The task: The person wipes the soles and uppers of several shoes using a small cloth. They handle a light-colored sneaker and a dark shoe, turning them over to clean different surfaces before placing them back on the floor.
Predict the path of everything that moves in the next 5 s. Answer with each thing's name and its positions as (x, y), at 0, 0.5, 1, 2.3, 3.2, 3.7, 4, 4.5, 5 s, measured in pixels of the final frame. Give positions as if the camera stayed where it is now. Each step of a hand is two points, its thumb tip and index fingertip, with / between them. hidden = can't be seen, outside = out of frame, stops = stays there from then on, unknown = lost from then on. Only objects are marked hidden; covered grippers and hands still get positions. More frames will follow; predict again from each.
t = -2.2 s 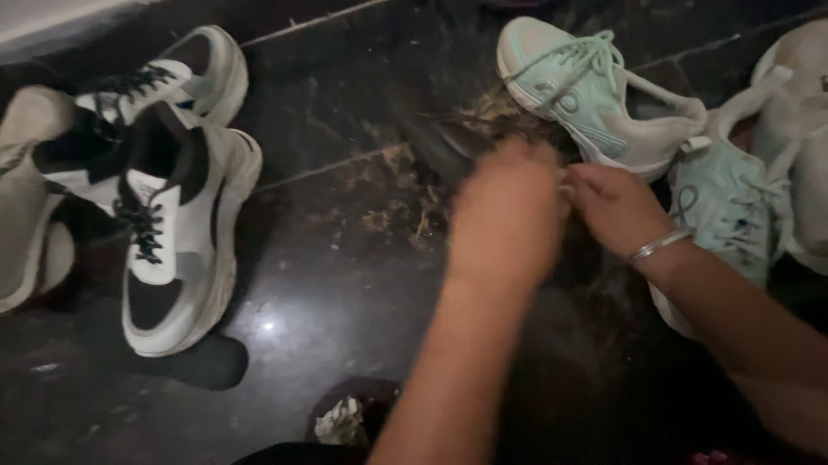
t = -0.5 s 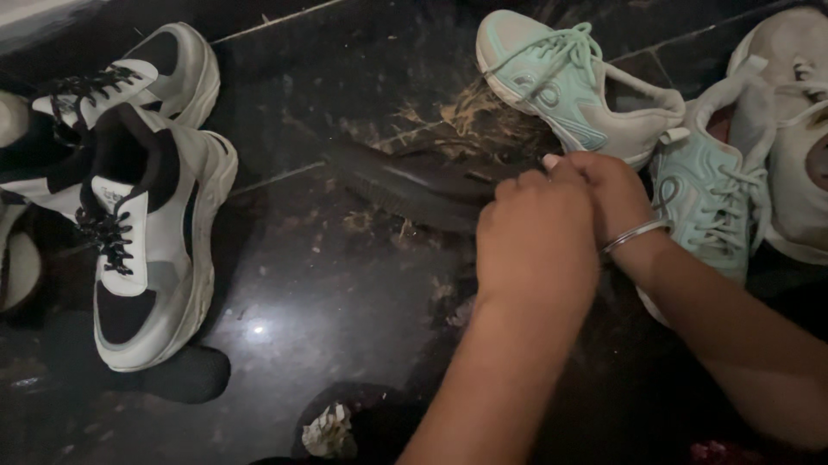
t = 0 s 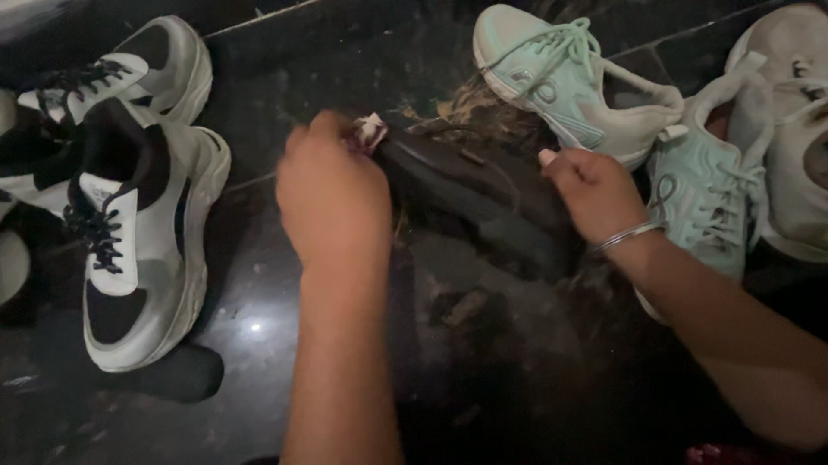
dark brown shoe: (466, 194) (463, 169) (471, 195) (436, 195) (454, 194) (477, 181) (477, 181) (477, 181) (482, 176)
small purple and white cloth: (367, 133) (399, 134) (430, 136) (507, 165) (522, 179) (517, 164) (521, 165) (524, 165) (541, 150)
left hand: (355, 142)/(353, 128) (542, 197)/(536, 178) (418, 147)/(412, 134) (498, 158)/(477, 126) (464, 199)/(431, 160) (568, 227)/(538, 184) (556, 236)/(526, 171) (507, 235)/(503, 107) (466, 217)/(441, 164)
right hand: (545, 158)/(550, 183) (540, 170)/(539, 183) (528, 169)/(539, 196) (528, 191)/(519, 151) (515, 216)/(516, 176) (512, 199)/(520, 159) (519, 191)/(521, 154) (511, 203)/(518, 164) (549, 165)/(544, 126)

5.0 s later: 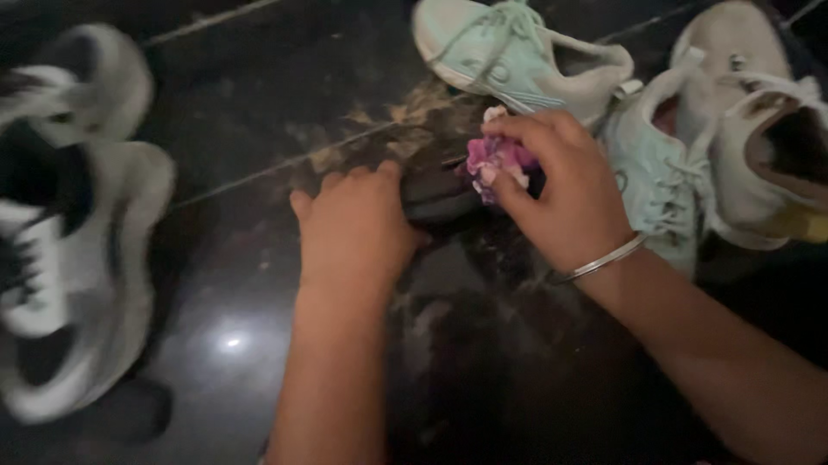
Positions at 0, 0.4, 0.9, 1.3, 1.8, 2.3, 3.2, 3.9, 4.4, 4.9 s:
dark brown shoe: (440, 187) (491, 177) (493, 187) (494, 182) (494, 178) (488, 181) (505, 179) (474, 254) (478, 206) (489, 224)
small purple and white cloth: (497, 160) (473, 181) (554, 149) (565, 145) (490, 195) (520, 167) (486, 191) (566, 159) (456, 277) (488, 204)
left hand: (426, 231)/(397, 175) (446, 231)/(439, 196) (452, 238)/(442, 204) (442, 229)/(443, 206) (451, 227)/(444, 200) (451, 227)/(443, 201) (456, 214)/(446, 194) (430, 239)/(400, 234) (401, 204)/(402, 228) (424, 190)/(423, 224)
right hand: (505, 176)/(498, 136) (476, 203)/(464, 182) (542, 156)/(540, 127) (550, 154)/(543, 136) (494, 214)/(478, 182) (517, 175)/(506, 145) (482, 204)/(476, 172) (571, 150)/(573, 138) (449, 292)/(434, 267) (478, 236)/(479, 208)

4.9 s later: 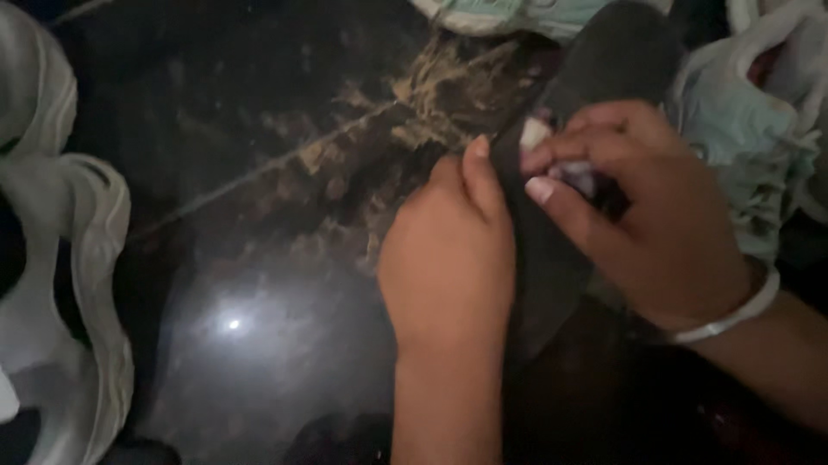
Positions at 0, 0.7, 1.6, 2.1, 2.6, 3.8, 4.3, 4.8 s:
dark brown shoe: (556, 181) (545, 172) (547, 130) (534, 157) (534, 157) (463, 202) (500, 224) (437, 217)
small purple and white cloth: (556, 158) (576, 122) (530, 173) (586, 126) (477, 194) (350, 157) (505, 197) (456, 172)
left hand: (483, 144)/(476, 186) (473, 118)/(465, 167) (470, 143)/(452, 156) (566, 151)/(548, 95) (455, 166)/(461, 159) (355, 162)/(323, 171) (491, 208)/(481, 205) (459, 176)/(431, 186)
right hand: (544, 195)/(544, 163) (561, 133)/(558, 103) (528, 183)/(514, 161) (598, 130)/(580, 87) (574, 160)/(586, 132) (549, 242)/(554, 112) (579, 270)/(609, 145) (527, 264)/(548, 144)

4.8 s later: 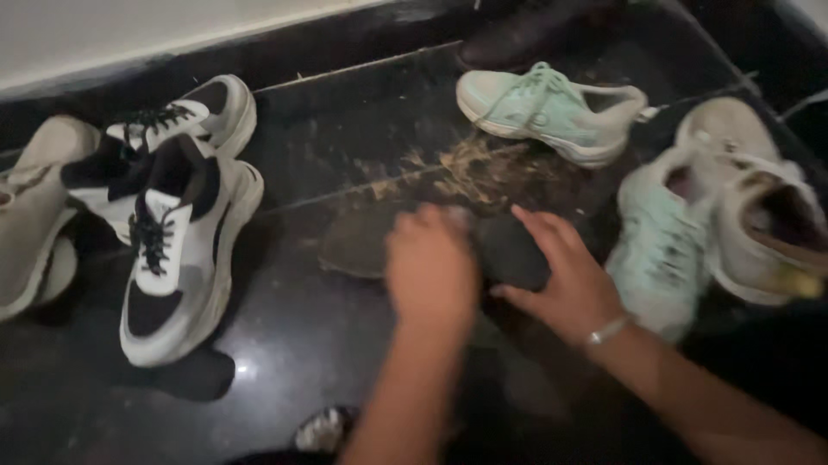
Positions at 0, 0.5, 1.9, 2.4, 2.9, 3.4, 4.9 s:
dark brown shoe: (437, 248) (443, 240) (431, 240) (438, 236) (431, 238) stops
small purple and white cloth: (455, 220) (347, 215) (352, 211) (362, 208) (372, 205) (342, 212) (357, 187)
left hand: (457, 222)/(436, 227) (344, 226)/(334, 229) (347, 215)/(336, 201) (409, 207)/(392, 188) (376, 203)/(358, 215) (333, 213)/(306, 215) (345, 205)/(346, 195)
right hand: (501, 295)/(522, 209) (495, 292)/(508, 209) (490, 285)/(502, 206) (488, 284)/(507, 196) (485, 284)/(504, 202) (488, 283)/(505, 201) (489, 281)/(504, 225)

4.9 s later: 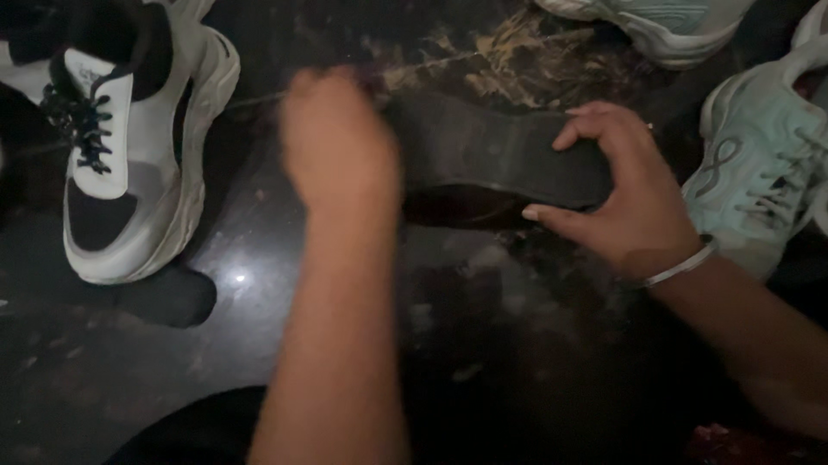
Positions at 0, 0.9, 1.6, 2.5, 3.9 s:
dark brown shoe: (459, 155) (463, 154) (476, 137) (500, 127) (475, 139)
small purple and white cloth: (366, 81) (328, 103) (339, 102) (365, 86) (518, 89)
left hand: (350, 105)/(351, 93) (327, 121)/(323, 112) (338, 107)/(340, 98) (364, 94)/(335, 77) (510, 92)/(512, 73)
right hand: (531, 214)/(563, 142) (544, 211)/(574, 132) (564, 175)/(615, 82) (565, 176)/(666, 55) (557, 201)/(610, 97)

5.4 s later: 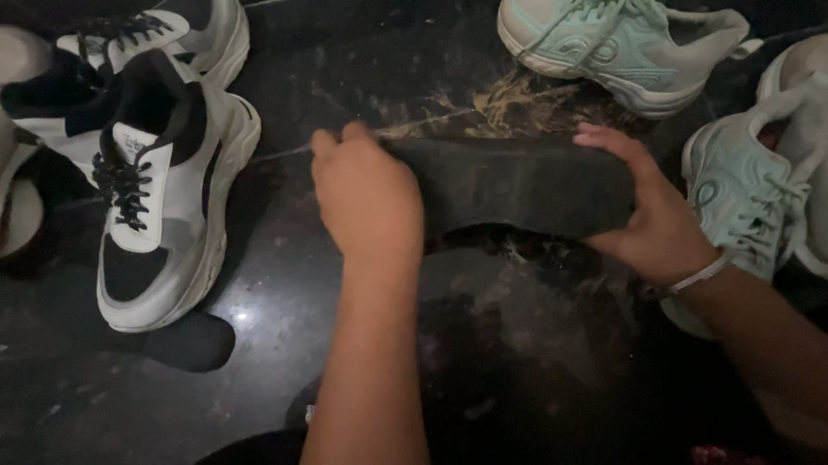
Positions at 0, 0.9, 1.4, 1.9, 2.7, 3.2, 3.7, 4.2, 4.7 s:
dark brown shoe: (485, 187) (482, 186) (479, 176) (481, 179) (469, 196) (491, 191) (486, 171) (496, 169) (476, 170)
small purple and white cloth: hidden (322, 174) (465, 113) (447, 107) (406, 139) (463, 109) (496, 106) (441, 107) (531, 120)
left hand: (372, 153)/(369, 145) (389, 154)/(378, 137) (464, 134)/(464, 123) (426, 132)/(422, 116) (404, 149)/(391, 136) (448, 119)/(445, 95) (530, 187)/(519, 153) (432, 128)/(415, 100) (507, 171)/(503, 154)
right hand: (570, 239)/(578, 139) (549, 241)/(581, 130) (561, 220)/(594, 132) (560, 246)/(571, 137) (545, 227)/(584, 117) (525, 237)/(578, 149) (540, 227)/(589, 149) (529, 232)/(578, 147) (537, 231)/(584, 144)

